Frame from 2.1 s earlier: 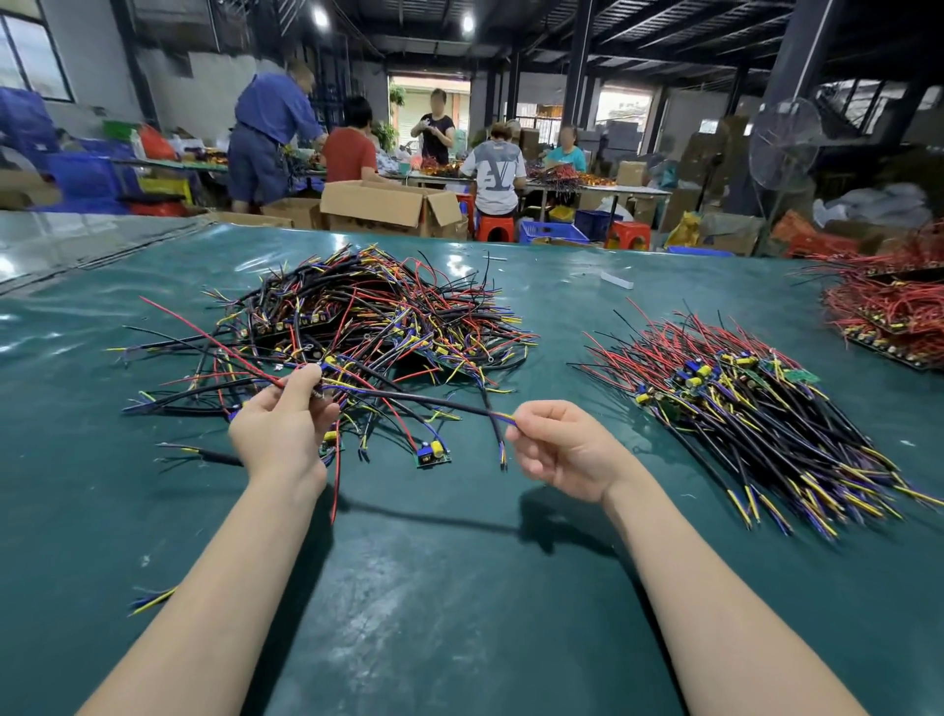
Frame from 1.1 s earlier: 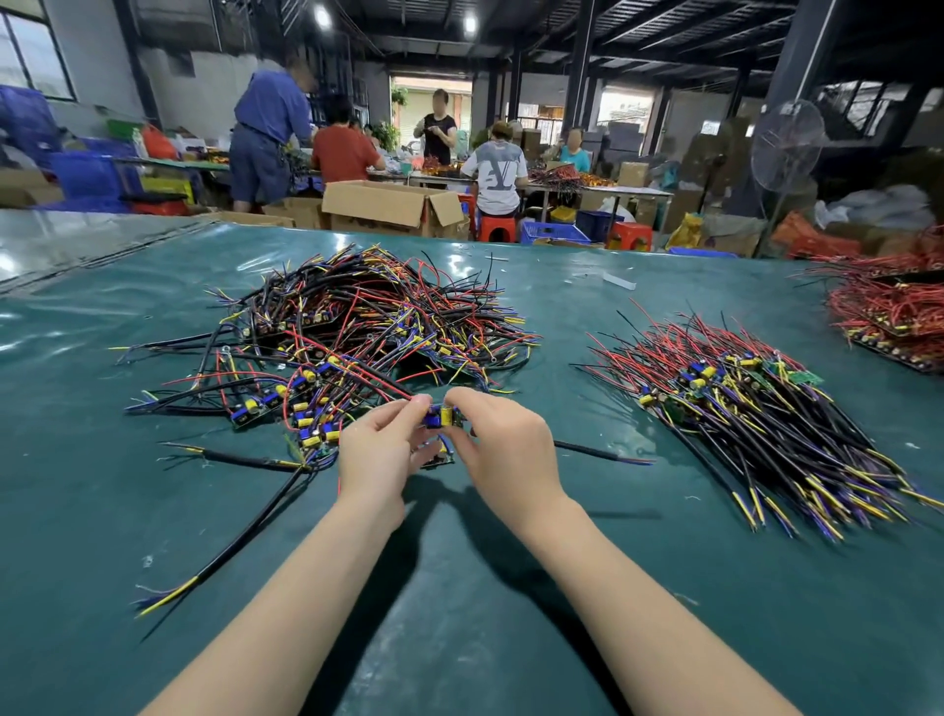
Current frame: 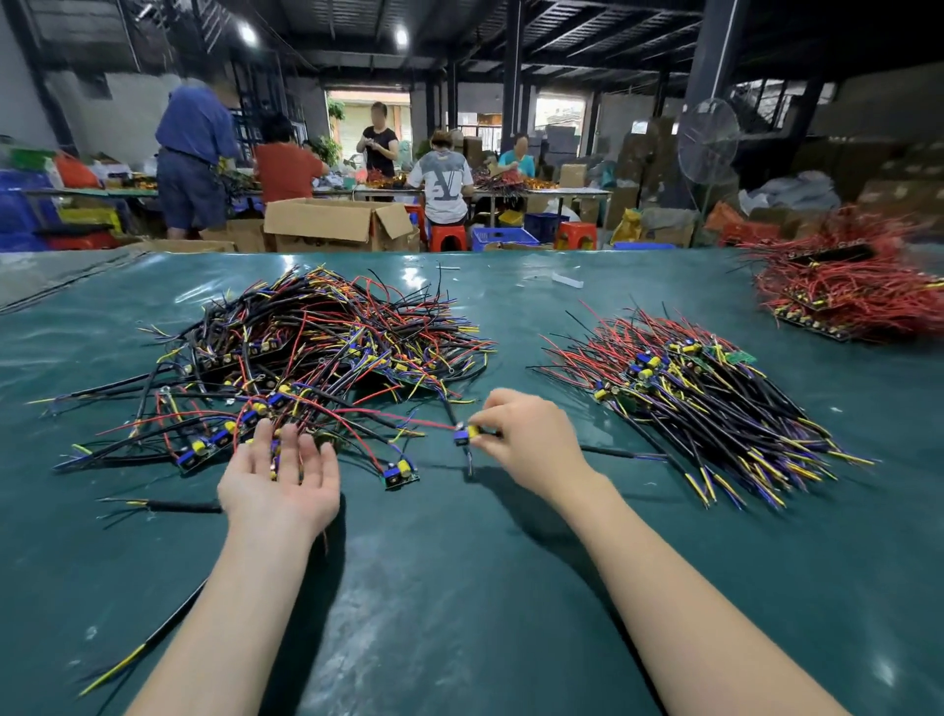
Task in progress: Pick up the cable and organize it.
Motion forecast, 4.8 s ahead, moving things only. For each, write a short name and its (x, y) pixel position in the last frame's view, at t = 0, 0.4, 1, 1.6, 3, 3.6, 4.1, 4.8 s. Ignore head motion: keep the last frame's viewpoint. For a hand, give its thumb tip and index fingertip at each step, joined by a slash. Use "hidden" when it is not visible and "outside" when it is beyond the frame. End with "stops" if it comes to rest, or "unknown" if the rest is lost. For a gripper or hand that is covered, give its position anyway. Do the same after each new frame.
black cable with small circuit board and red leads: (468, 434) (640, 322) (646, 366) stops
black cable with small circuit board and red leads: (397, 472) (397, 472) (400, 466) (454, 435) (434, 441) (429, 445) (427, 451) (424, 497)
left hand: (253, 438)/(273, 411) (434, 449)/(447, 445) (401, 468)/(401, 432) (418, 449)/(425, 445) (442, 462)/(426, 429) (439, 459)/(428, 435) (434, 438)/(430, 443) (442, 487)/(434, 484)
right hand: (470, 424)/(467, 416) (659, 325)/(657, 328) (534, 387)/(529, 367) (450, 436)/(459, 426) (438, 424)/(432, 425) (437, 434)/(427, 435) (433, 441)/(430, 435) (494, 406)/(503, 403)

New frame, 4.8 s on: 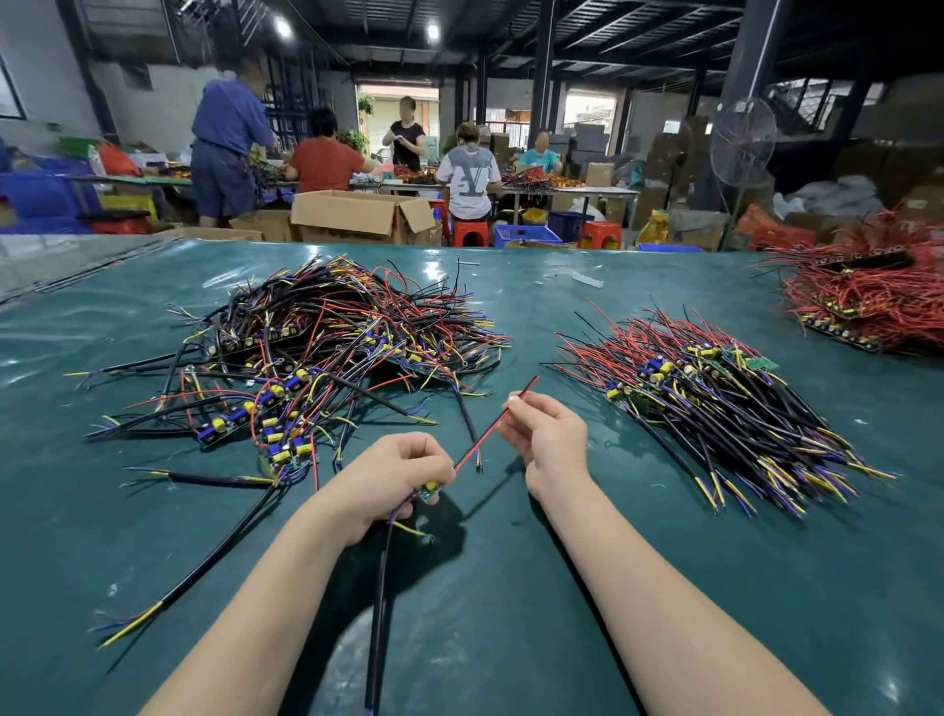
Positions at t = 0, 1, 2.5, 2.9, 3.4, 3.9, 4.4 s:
black cable with small circuit board and red leads: (431, 486) (432, 489) (430, 478) (402, 460) (394, 444) (385, 418) (418, 421)
left hand: (449, 477)/(440, 473) (445, 470)/(456, 490) (448, 469)/(452, 476) (417, 437)/(421, 438) (401, 413)/(393, 414) (398, 411)/(364, 409) (405, 421)/(406, 425)
right hand: (505, 400)/(513, 398) (525, 397)/(532, 392) (561, 381)/(554, 386) (423, 447)/(440, 481) (397, 469)/(423, 488) (411, 453)/(415, 455) (419, 424)/(412, 442)

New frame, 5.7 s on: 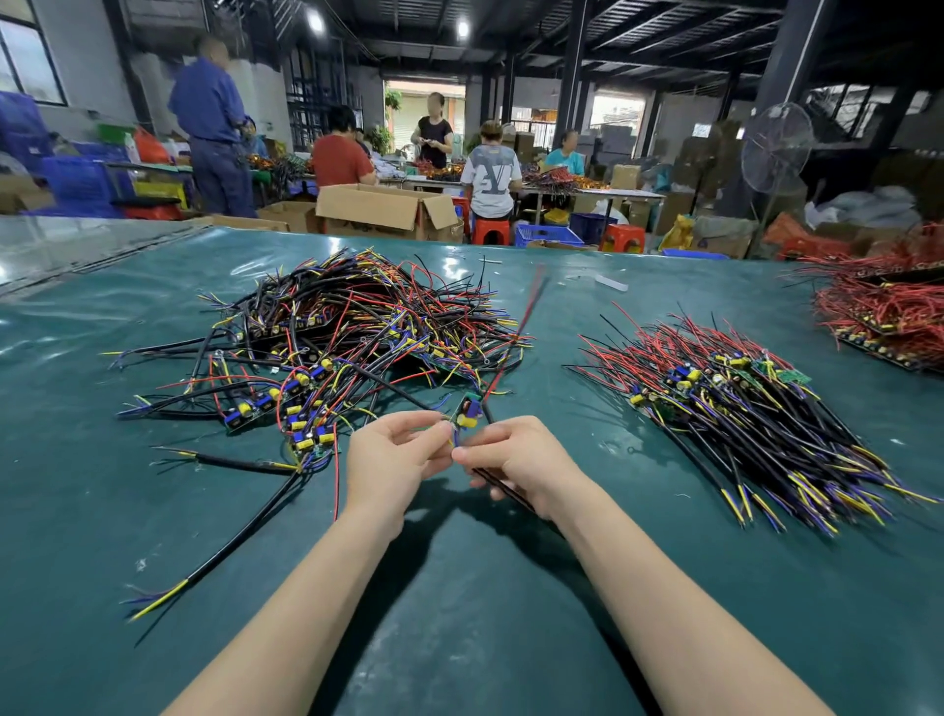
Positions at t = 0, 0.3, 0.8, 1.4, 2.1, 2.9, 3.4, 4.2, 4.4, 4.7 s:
black cable with small circuit board and red leads: (468, 415) (456, 432) (441, 402) (426, 432) (426, 425) (432, 420) (402, 403) (379, 383) (362, 375) (361, 382)
left hand: (449, 423)/(448, 417) (457, 441)/(464, 449) (442, 414)/(449, 418) (430, 398)/(427, 416) (443, 441)/(427, 411) (444, 435)/(423, 401) (415, 409)/(370, 378) (402, 397)/(374, 383) (384, 386)/(371, 377) (375, 392)/(359, 390)
right hand: (449, 456)/(457, 459) (452, 480)/(458, 479) (456, 442)/(462, 445) (440, 437)/(446, 449) (445, 449)/(459, 458) (446, 448)/(457, 465) (434, 442)/(438, 464) (421, 427)/(431, 450) (421, 434)/(420, 452) (395, 468)/(402, 484)

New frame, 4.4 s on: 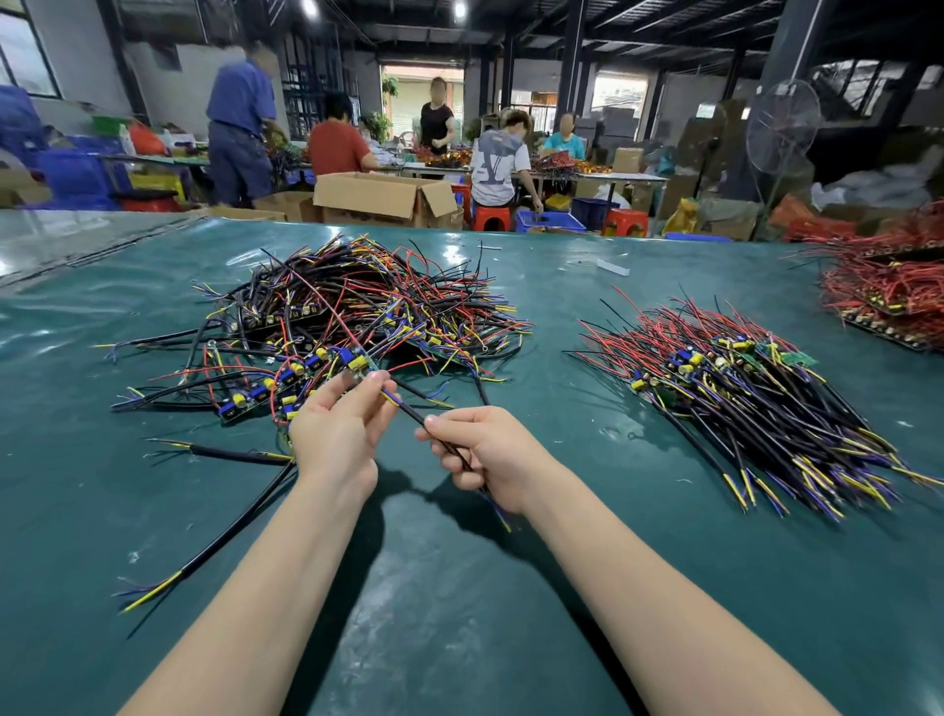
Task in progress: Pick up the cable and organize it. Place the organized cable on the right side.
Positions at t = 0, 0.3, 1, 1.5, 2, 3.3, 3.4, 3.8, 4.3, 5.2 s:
black cable with small circuit board and red leads: (356, 362) (355, 369) (305, 382) (293, 360) (288, 371) (463, 424) (463, 423) (474, 426) (483, 434) (476, 442)
left hand: (379, 373)/(365, 364) (370, 380)/(353, 378) (310, 369)/(315, 375) (289, 341)/(298, 349) (269, 351)/(274, 354) (465, 447)/(460, 448) (464, 447)/(463, 450) (471, 450)/(467, 459) (468, 456)/(469, 461) (461, 475)/(462, 490)
right hand: (417, 421)/(416, 439) (391, 456)/(398, 472) (370, 470)/(383, 493) (394, 449)/(409, 473) (393, 477)/(418, 492) (466, 397)/(474, 405) (470, 399)/(471, 403) (511, 384)/(517, 386) (575, 367)/(574, 374) (541, 374)/(536, 376)

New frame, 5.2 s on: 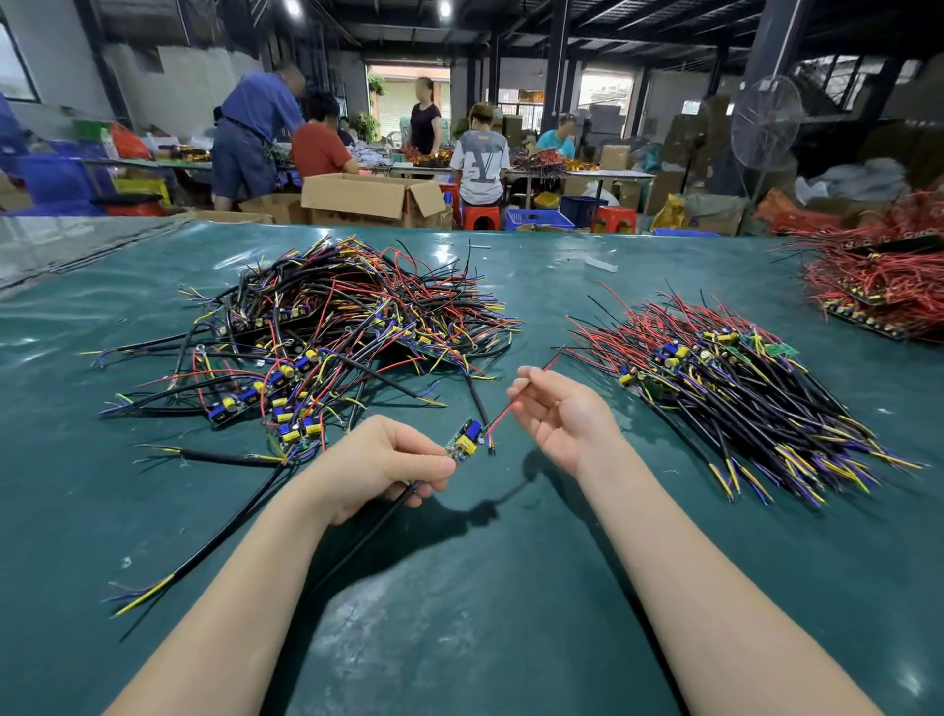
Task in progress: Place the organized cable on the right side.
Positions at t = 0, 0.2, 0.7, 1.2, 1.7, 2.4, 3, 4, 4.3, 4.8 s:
black cable with small circuit board and red leads: (466, 440) (478, 489) (425, 393) (454, 425) (412, 395) (561, 333) (698, 328) hidden hidden hidden
strip of wired circuit boards: (238, 400) (238, 400) (238, 400) (238, 400) (238, 400) (238, 400) (238, 400) (238, 400) (302, 410) (309, 339)
strip of wired circuit boards: (291, 422) (291, 422) (291, 422) (291, 422) (291, 422) (291, 422) (291, 422) (399, 415) (377, 416) (380, 417)
left hand: (452, 473)/(453, 487) (458, 506)/(452, 517) (429, 419)/(427, 426) (447, 455)/(446, 456) (422, 415)/(418, 421) (478, 422)/(478, 402) (500, 450)/(504, 458) (415, 428)/(429, 404) (320, 429)/(298, 383) (324, 361)/(301, 345)
right hand: (529, 372)/(523, 374) (626, 367)/(617, 369) (475, 387)/(470, 400) (466, 396)/(462, 402) (548, 379)/(549, 390) (555, 343)/(565, 332) (672, 327)/(683, 312) (421, 420)/(425, 396) (418, 446)/(421, 418) (422, 450)/(420, 424)

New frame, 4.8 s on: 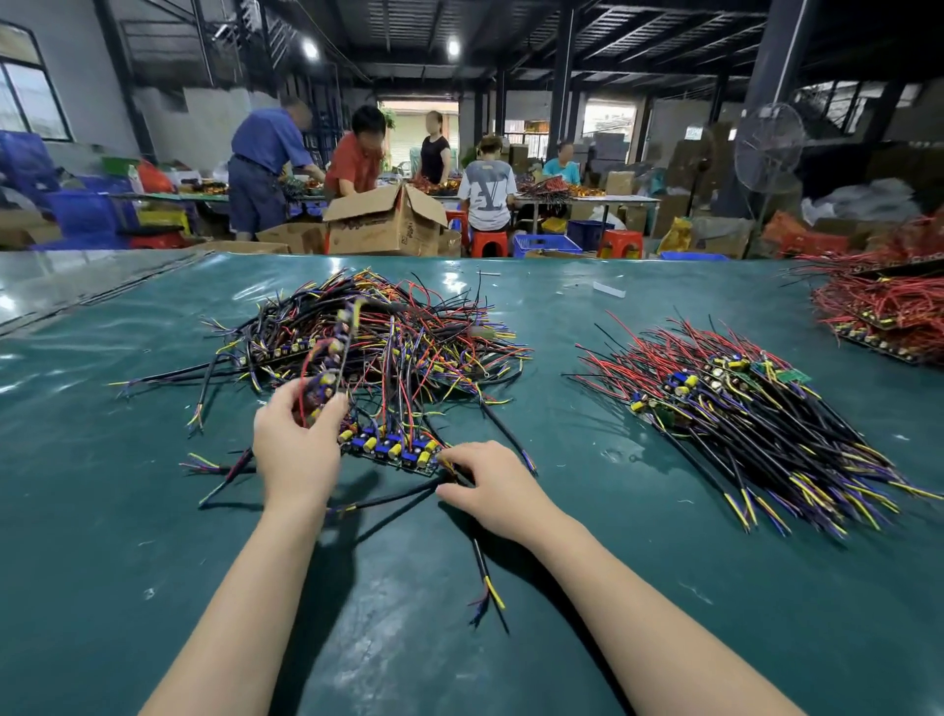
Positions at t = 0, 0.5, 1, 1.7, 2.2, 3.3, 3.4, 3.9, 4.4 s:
black cable with small circuit board and red leads: (345, 317) (494, 399) (516, 414) (472, 417) (461, 431) (487, 427) (491, 421) (506, 417) (442, 447)
strip of wired circuit boards: (327, 372) (441, 423) (445, 405) (396, 417) (385, 429) (378, 436) (382, 442) (370, 451) (358, 456)
strip of wired circuit boards: (395, 447) (437, 454) (437, 454) (437, 454) (437, 454) hidden hidden hidden hidden
left hand: (341, 393)/(319, 376) (426, 449)/(430, 401) (421, 407)/(409, 393) (428, 416)/(429, 408) (443, 426)/(448, 423) (423, 418)/(434, 433) (419, 422)/(425, 438) (460, 434)/(470, 429) (443, 433)/(430, 428)
right hand: (436, 480)/(433, 453) (477, 409)/(478, 424) (504, 412)/(510, 415) (468, 409)/(468, 415) (460, 427)/(464, 429) (479, 425)/(479, 419) (483, 422)/(486, 412) (481, 417)/(497, 420) (459, 446)/(438, 430)

